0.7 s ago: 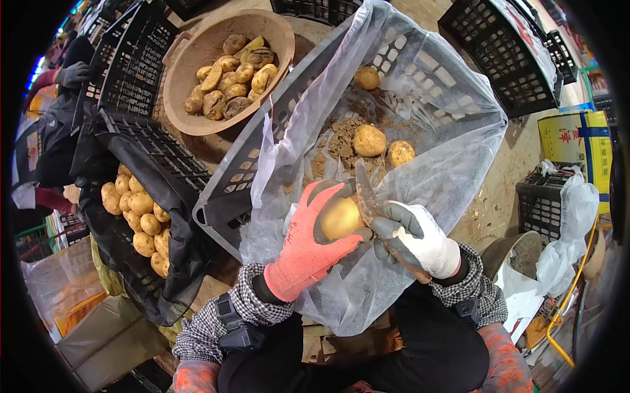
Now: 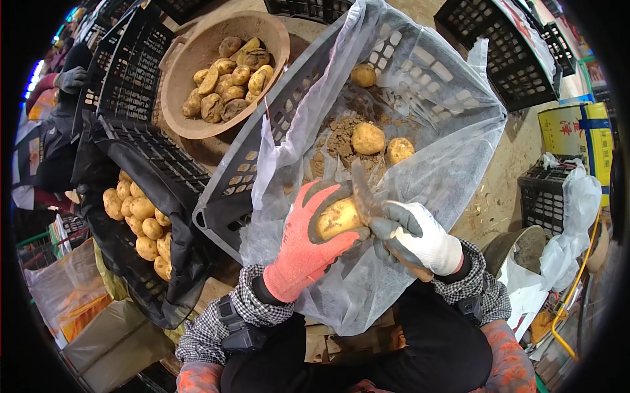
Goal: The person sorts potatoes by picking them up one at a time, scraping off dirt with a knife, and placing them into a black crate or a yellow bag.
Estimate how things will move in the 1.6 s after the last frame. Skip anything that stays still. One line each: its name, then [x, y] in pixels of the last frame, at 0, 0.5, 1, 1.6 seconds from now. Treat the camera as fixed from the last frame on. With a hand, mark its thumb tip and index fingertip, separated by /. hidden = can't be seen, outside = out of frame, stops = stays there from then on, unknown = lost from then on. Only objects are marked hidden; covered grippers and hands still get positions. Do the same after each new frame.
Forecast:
yellow potato: [340, 219] [341, 227] [111, 302] [115, 280]
knife with wooden handle: [380, 224] [435, 212] [432, 206] [428, 198]
left hand: [355, 239]/[340, 192] [347, 236]/[337, 189] [104, 309]/[97, 295] [126, 281]/[106, 277]
right hand: [382, 232]/[369, 229] [450, 196]/[450, 174] [436, 173]/[425, 177] [429, 175]/[422, 180]

